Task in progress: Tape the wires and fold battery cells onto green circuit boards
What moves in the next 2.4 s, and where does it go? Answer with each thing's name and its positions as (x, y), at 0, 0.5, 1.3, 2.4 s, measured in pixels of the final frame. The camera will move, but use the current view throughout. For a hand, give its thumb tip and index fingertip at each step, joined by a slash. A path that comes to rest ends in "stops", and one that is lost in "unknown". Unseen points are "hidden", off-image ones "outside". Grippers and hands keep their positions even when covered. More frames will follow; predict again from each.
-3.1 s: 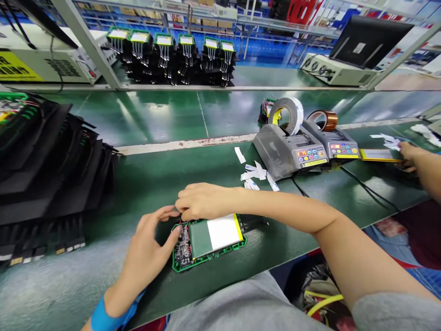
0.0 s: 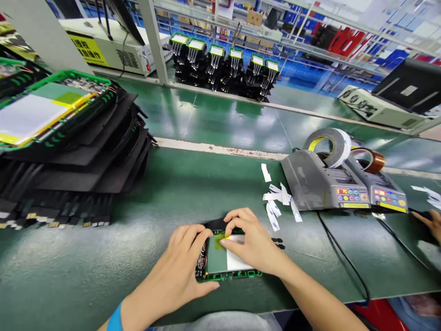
left hand: (208, 279)/(213, 239) (210, 281)/(212, 239) (210, 277)/(213, 238) (201, 283)/(208, 228)
right hand: (225, 240)/(229, 239) (224, 244)/(222, 234) (222, 244)/(221, 238) (225, 267)/(222, 215)

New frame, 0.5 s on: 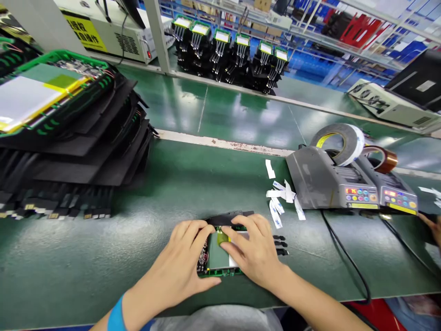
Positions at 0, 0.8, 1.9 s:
left hand: (211, 277)/(214, 235) (212, 272)/(215, 234) (202, 278)/(210, 225)
right hand: (226, 241)/(225, 231) (224, 241)/(223, 234) (227, 264)/(225, 211)

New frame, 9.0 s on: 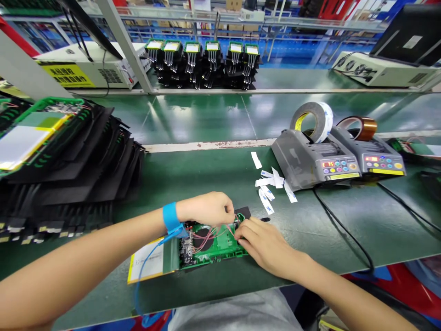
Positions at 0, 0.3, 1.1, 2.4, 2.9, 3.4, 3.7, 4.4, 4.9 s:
strip of double-sided tape: hidden hidden hidden hidden (337, 189) (341, 185) (242, 255) (225, 251) (221, 237)
left hand: (231, 218)/(229, 225) (233, 213)/(228, 219) (189, 260)/(211, 260) unknown
right hand: (241, 239)/(236, 241) (241, 236)/(238, 239) (248, 261)/(238, 250) (348, 176)/(356, 160) (349, 180)/(344, 185) (341, 191)/(344, 195) (245, 262)/(245, 255) (219, 247)/(219, 241) (217, 241)/(211, 207)

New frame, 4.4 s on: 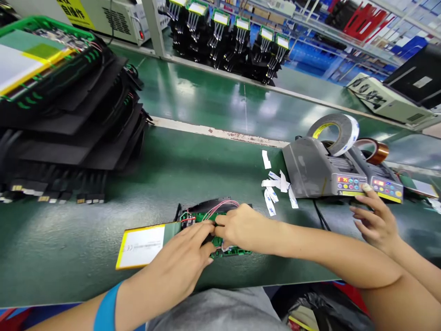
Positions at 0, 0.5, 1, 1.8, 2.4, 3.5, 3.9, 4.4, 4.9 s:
strip of double-sided tape: (225, 245) (225, 231) (225, 232) (225, 236) (226, 237) (224, 232) stops
left hand: (206, 253)/(214, 252) (206, 254)/(217, 254) (206, 254)/(215, 255) (205, 255)/(215, 254) (206, 254)/(215, 256) (230, 212)/(231, 205) (209, 220)/(209, 221) (199, 226)/(220, 221) (204, 226)/(223, 218)
right hand: (221, 240)/(221, 234) (220, 234)/(220, 199) (226, 217)/(220, 209) (216, 220)/(218, 224) (232, 226)/(227, 224) (242, 227)/(237, 209) (244, 225)/(238, 210) (247, 217)/(237, 210) (246, 217)/(236, 211)

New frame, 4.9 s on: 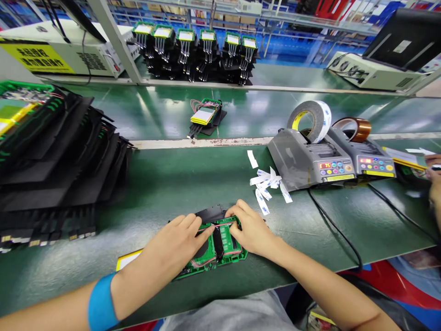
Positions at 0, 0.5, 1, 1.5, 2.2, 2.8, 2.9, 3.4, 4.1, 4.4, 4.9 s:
green circuit board housing with red wires: (210, 246) (210, 246) (206, 248) (205, 246) (203, 249) (202, 254) (202, 257) (213, 248) (206, 249) (209, 247) (213, 246)
silver battery cell with yellow edges: (141, 267) (141, 267) (141, 267) (141, 267) (145, 269) (160, 286) (202, 262) (217, 252) (226, 242) stops
left hand: (194, 241)/(213, 229) (190, 239)/(214, 227) (196, 239)/(212, 229) (192, 240)/(207, 231) (145, 282)/(147, 232) (176, 301)/(162, 224) (177, 280)/(174, 221) (185, 243)/(191, 244) (185, 267)/(194, 235) (181, 265)/(191, 238) (184, 261)/(187, 243)
right hand: (237, 223)/(226, 218) (236, 222)/(226, 216) (225, 245)/(218, 228) (219, 253)/(214, 230) (218, 256)/(213, 230) (201, 282)/(194, 223) (190, 298)/(185, 225) (210, 296)/(224, 225) (231, 274)/(241, 224) (230, 273)/(239, 223) (236, 261)/(221, 230)

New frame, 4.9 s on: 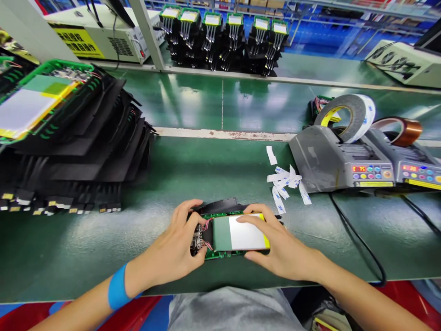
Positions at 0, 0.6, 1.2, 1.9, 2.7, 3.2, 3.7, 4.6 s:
green circuit board housing with red wires: (229, 235) (226, 236) (223, 236) (223, 236) (221, 238) (220, 236) (221, 236) (216, 238)
silver battery cell with yellow edges: (240, 233) (232, 234) (230, 234) (232, 233) (231, 233) (231, 234) (228, 232) (223, 235)
left hand: (200, 245)/(204, 229) (200, 244)/(203, 230) (200, 245)/(208, 217) (200, 235)/(211, 214) (197, 236)/(201, 236) (201, 226)/(197, 207) (198, 225)/(199, 206) (204, 229)/(185, 196)
right hand: (250, 253)/(238, 221) (237, 254)/(229, 223) (234, 254)/(225, 220) (235, 255)/(227, 221) (235, 252)/(227, 221) (235, 252)/(227, 221) (233, 251)/(224, 221) (217, 235)/(212, 208)

